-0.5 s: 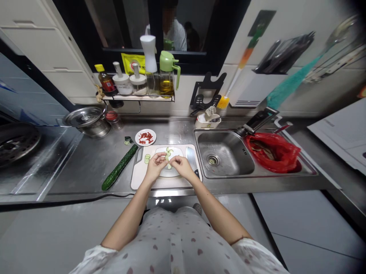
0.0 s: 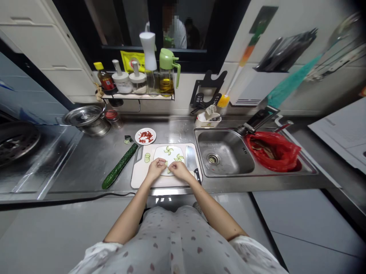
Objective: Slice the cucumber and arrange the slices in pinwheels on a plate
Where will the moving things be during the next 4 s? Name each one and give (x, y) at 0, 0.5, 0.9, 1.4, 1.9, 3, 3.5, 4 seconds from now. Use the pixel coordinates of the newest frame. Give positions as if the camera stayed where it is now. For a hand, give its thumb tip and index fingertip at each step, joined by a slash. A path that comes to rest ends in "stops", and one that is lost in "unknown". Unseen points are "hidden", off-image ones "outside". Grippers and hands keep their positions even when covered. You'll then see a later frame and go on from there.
left hand: (166, 166)/(165, 162) (164, 169)/(166, 164) (165, 168)/(166, 166) (165, 168)/(166, 166) (165, 168)/(166, 166) (153, 163)/(151, 160) (148, 161)/(145, 160) (148, 160)/(147, 158)
right hand: (171, 168)/(169, 170) (170, 169)/(170, 172) (169, 171)/(168, 170) (169, 171)/(168, 171) (169, 171)/(168, 172) (176, 168)/(174, 167) (179, 169)/(177, 168) (179, 168)/(177, 169)

